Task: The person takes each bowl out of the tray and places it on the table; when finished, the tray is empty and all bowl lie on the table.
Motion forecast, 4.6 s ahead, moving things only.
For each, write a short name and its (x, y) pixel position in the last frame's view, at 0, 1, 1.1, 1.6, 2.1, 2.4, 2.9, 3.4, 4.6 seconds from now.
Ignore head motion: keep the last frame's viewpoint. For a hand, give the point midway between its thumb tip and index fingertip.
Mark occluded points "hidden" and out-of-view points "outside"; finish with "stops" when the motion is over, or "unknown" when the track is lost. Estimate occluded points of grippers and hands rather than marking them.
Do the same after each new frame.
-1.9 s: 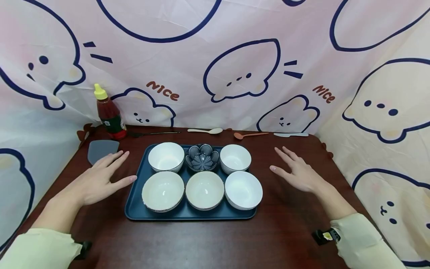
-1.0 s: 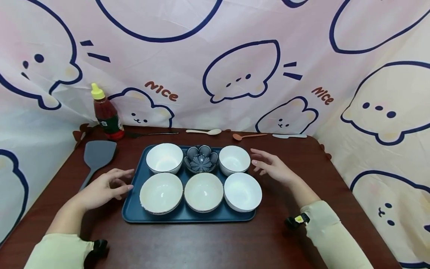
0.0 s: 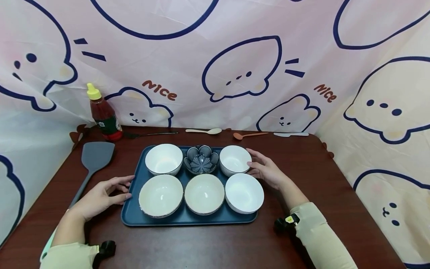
small white bowl with dark rim: (235, 161) (241, 154) (244, 153) (259, 147) stops
right hand: (243, 156) (249, 150) (252, 149) (267, 145) (267, 145) (267, 146) (268, 146) (273, 147) (260, 179)

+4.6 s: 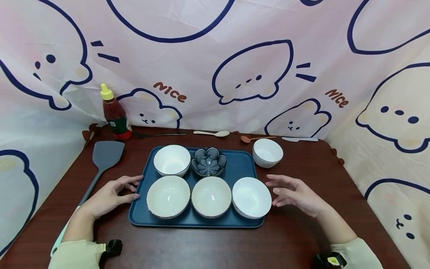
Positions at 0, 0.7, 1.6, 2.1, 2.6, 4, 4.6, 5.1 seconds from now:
white patterned bowl: (251, 198) (251, 198) (262, 189) (281, 178) (301, 167) (297, 156) stops
right hand: (267, 183) (259, 190) (270, 182) (290, 174) (310, 166) (306, 157) (314, 157) (303, 155)

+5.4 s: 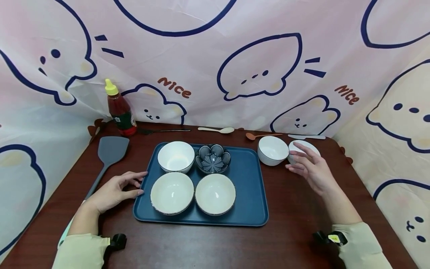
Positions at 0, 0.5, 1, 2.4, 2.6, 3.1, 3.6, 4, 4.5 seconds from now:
dark blue flower-pattern bowl: (213, 160) (213, 160) (213, 160) (230, 157) (237, 159) (255, 166) (274, 172) (281, 175) (280, 177)
right hand: (290, 149) (247, 156) (226, 156) (239, 153) (246, 153) (265, 160) (283, 167) (290, 168) (289, 171)

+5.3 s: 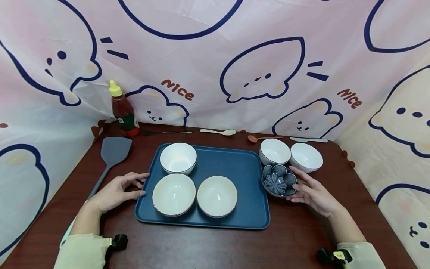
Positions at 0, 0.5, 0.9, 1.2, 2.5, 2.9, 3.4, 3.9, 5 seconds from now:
cream bowl with brown rim: (217, 197) (217, 197) (217, 197) (217, 197) (217, 197) (219, 198) (235, 192) (258, 185) (316, 176)
right hand: (290, 176) (301, 169) (287, 167) (263, 175) (225, 187) (228, 188) (244, 183) (268, 177) (324, 172)

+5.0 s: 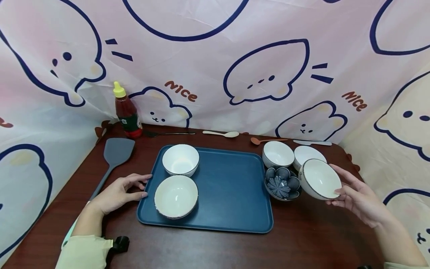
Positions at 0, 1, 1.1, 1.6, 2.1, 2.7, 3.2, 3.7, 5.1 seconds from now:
cream bowl with brown rim: (320, 179) (322, 191) stops
right hand: (328, 176) (331, 188) (330, 187) (333, 187) (341, 181) (305, 175) (261, 171) (222, 164) (194, 153)

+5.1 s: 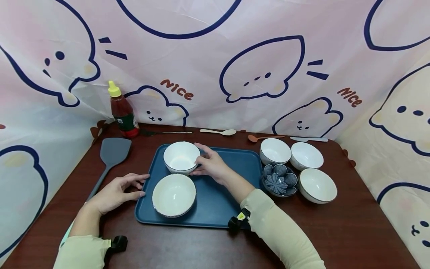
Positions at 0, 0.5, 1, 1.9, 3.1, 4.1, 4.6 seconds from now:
deep white bowl with dark rim: (182, 158) (197, 157) (210, 168) (265, 197) (291, 218) (295, 221) (295, 222)
right hand: (191, 152) (206, 151) (221, 160) (273, 186) (296, 204) (300, 207) (301, 208)

